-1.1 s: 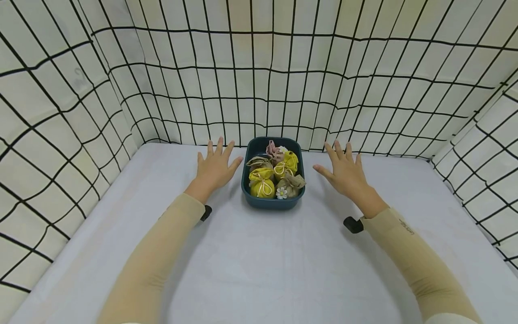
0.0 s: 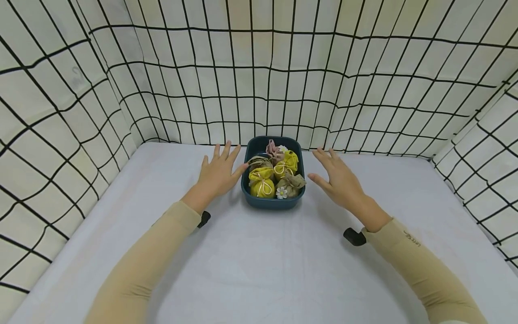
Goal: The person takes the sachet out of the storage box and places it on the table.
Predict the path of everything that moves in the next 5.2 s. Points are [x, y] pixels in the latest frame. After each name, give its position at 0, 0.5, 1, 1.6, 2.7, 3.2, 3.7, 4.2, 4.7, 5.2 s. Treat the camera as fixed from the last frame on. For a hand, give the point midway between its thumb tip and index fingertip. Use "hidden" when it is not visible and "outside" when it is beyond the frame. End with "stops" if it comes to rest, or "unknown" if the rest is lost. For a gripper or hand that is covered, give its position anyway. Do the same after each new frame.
right hand: [300, 162] [295, 167] [290, 172] [285, 175] [280, 182] [278, 184] [277, 184] [275, 185] [274, 184] [271, 186]

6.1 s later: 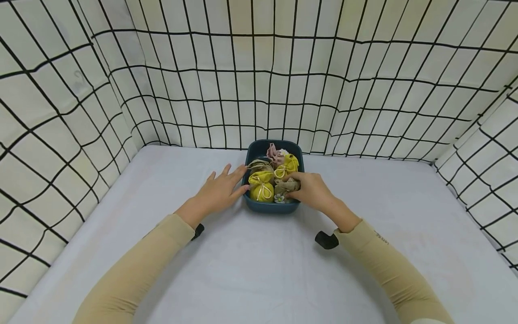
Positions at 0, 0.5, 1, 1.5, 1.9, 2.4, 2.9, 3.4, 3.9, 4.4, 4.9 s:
beige sachet with white flower: [285, 190] [286, 188] [288, 183] [291, 181] [295, 179] [302, 180] [313, 176] [329, 174] [342, 177] [355, 178] [364, 176]
right hand: [273, 188] [274, 182] [278, 174] [281, 171] [287, 167] [295, 168] [306, 167] [323, 163] [334, 167] [347, 168] [356, 166]

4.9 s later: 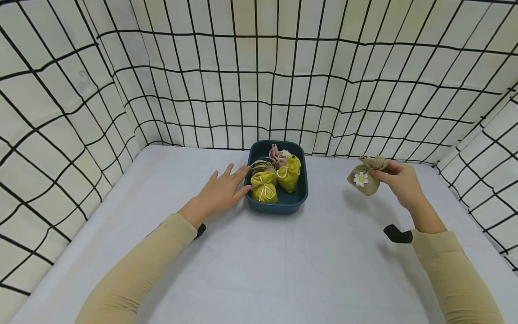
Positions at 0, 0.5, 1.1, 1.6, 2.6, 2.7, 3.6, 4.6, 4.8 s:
right hand: [359, 167] [365, 168] [367, 168] [365, 164] [362, 163] [361, 164] [363, 165] [372, 174] [376, 176]

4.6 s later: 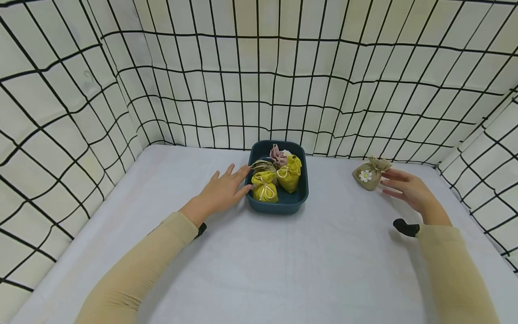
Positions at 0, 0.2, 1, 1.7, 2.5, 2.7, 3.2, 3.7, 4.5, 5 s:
right hand: [373, 174] [377, 177] [373, 174] [356, 173] [314, 185] [302, 186] [283, 185] [272, 185] [265, 188] [260, 189]

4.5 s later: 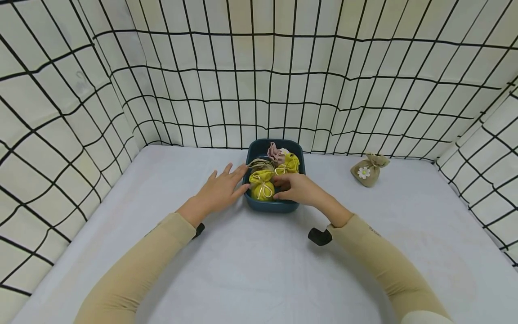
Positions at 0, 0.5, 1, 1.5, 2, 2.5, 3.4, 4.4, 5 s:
yellow drawstring sachet: [261, 187] [261, 187] [261, 186] [260, 186] [260, 185] [264, 179] [274, 180] [288, 180] [301, 178]
right hand: [263, 187] [258, 188] [257, 190] [254, 189] [255, 187] [260, 180] [270, 181] [283, 181] [297, 179]

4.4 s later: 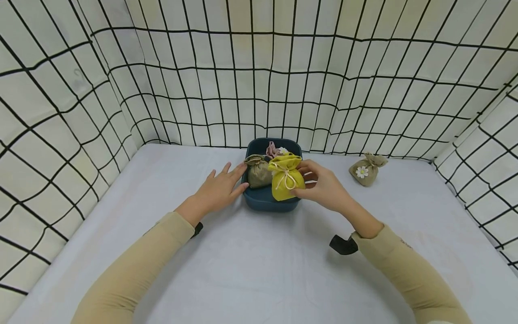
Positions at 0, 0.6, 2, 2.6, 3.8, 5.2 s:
yellow drawstring sachet: [287, 179] [299, 178] [342, 170] [361, 163] [387, 162] [403, 173]
right hand: [282, 180] [295, 179] [338, 172] [356, 165] [380, 164] [395, 173]

